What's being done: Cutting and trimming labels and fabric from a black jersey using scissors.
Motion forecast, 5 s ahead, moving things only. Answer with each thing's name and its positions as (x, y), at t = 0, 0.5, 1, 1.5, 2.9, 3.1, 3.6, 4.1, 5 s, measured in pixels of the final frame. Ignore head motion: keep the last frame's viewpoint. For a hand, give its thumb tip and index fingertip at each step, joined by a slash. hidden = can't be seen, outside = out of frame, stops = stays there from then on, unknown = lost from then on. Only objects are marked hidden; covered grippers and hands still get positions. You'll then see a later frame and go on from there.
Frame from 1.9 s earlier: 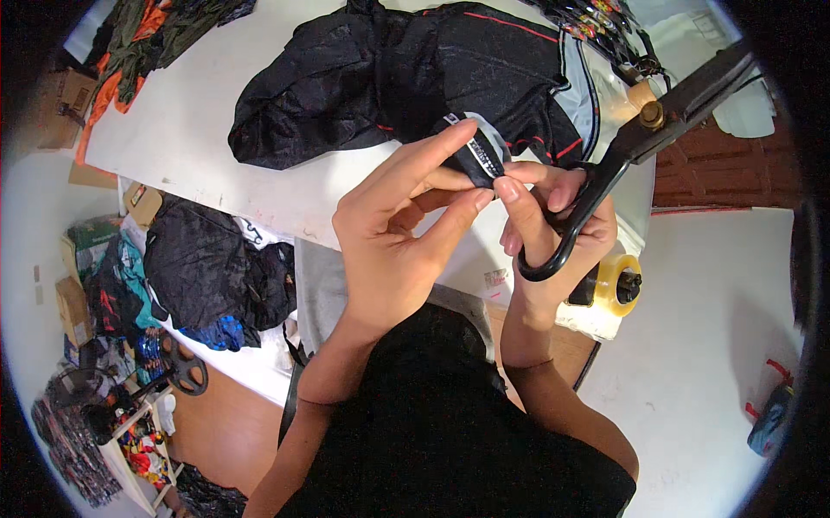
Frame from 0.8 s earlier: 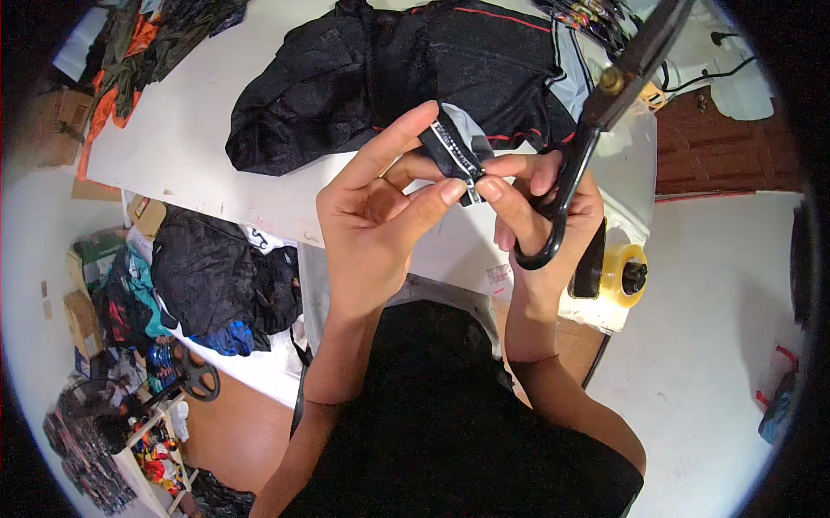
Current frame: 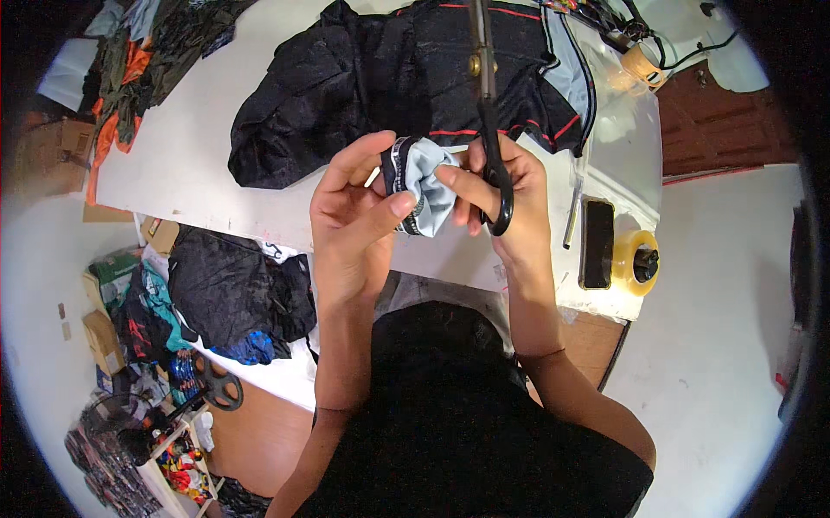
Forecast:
black hooded jersey with red seams: (421, 71) (415, 74) (413, 71) (409, 66) (395, 74) (397, 76) (406, 82) (394, 92) (349, 119)
large black tailor's scissors: (485, 70) (491, 69) (526, 87) (533, 94) (403, 47) (404, 47) (417, 49) (416, 58) (384, 60)
left hand: (413, 204)/(383, 132) (349, 182)/(349, 155) (357, 257)/(351, 254) (183, 61)/(179, 50) (229, 110)/(212, 108) (270, 75)/(257, 78) (200, 119)/(193, 133) (132, 115)/(134, 113) (250, 149)/(239, 143)
right hand: (442, 173)/(469, 167) (456, 188)/(486, 168) (486, 182)/(514, 170) (497, 177)/(518, 174) (417, 88)/(425, 76) (419, 91)/(426, 76) (428, 88)/(439, 82) (432, 96)/(441, 79) (388, 99)/(404, 90)

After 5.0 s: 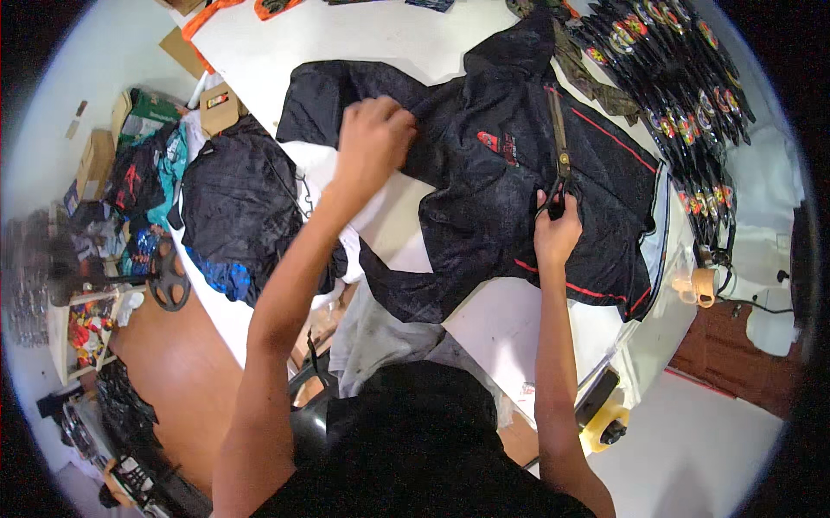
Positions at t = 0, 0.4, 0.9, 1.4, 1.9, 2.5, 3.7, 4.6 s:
black hooded jersey with red seams: (519, 197) (521, 200) (529, 192) (538, 193) (531, 197) (528, 192) stops
large black tailor's scissors: (564, 162) (537, 135) (496, 147) (503, 137) (500, 74) (541, 88) (538, 89) (529, 104)
left hand: (412, 137)/(408, 123) (477, 258)/(467, 217) (448, 235)/(452, 221) (431, 155)/(416, 132) (453, 116)/(436, 88) (412, 100)/(402, 81) (459, 75)/(460, 69) (459, 67)/(452, 54)
right hand: (543, 194)/(557, 197) (503, 172)/(512, 182) (474, 198)/(483, 198) (479, 181)/(487, 184) (488, 111)/(504, 118) (524, 120)/(541, 129) (522, 121)/(539, 129) (525, 143)/(532, 163)

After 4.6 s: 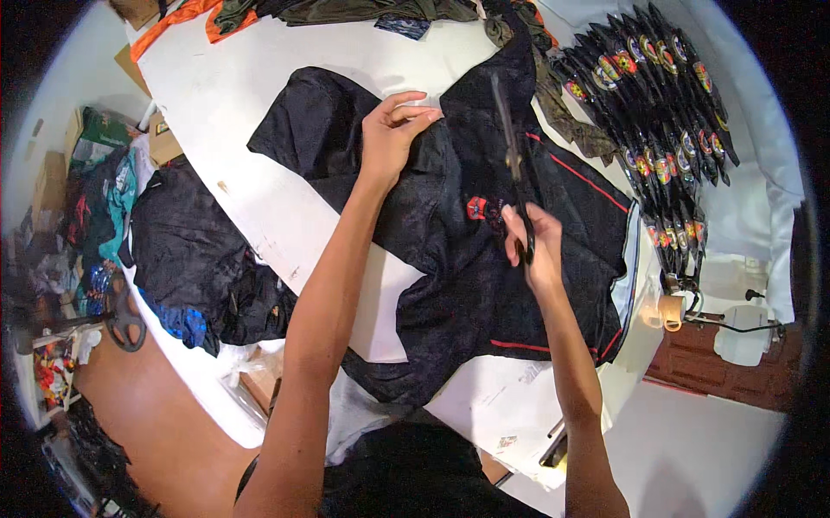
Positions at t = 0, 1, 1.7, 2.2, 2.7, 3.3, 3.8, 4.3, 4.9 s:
black hooded jersey with red seams: (499, 253) (499, 248) (496, 248) (526, 253) (530, 245) (502, 255) (504, 251) (504, 253) (490, 248)
large black tailor's scissors: (514, 163) (474, 201) (510, 239) (543, 346) (556, 399) (579, 384) (592, 373) stops
left hand: (436, 114)/(426, 97) (425, 114)/(413, 99) (425, 124)/(418, 113) (498, 390)/(484, 386) (441, 302)/(444, 274) (481, 351)/(497, 321) (454, 345)/(476, 307) (443, 345)/(469, 305) (450, 316)/(457, 287)
right hand: (506, 208)/(511, 229) (511, 229)/(499, 264) (521, 293)/(521, 325) (515, 381)/(516, 395) (523, 414)/(517, 418) (554, 403)/(557, 405) (542, 366)/(565, 353) (536, 387)/(558, 378) (539, 415)/(556, 406)

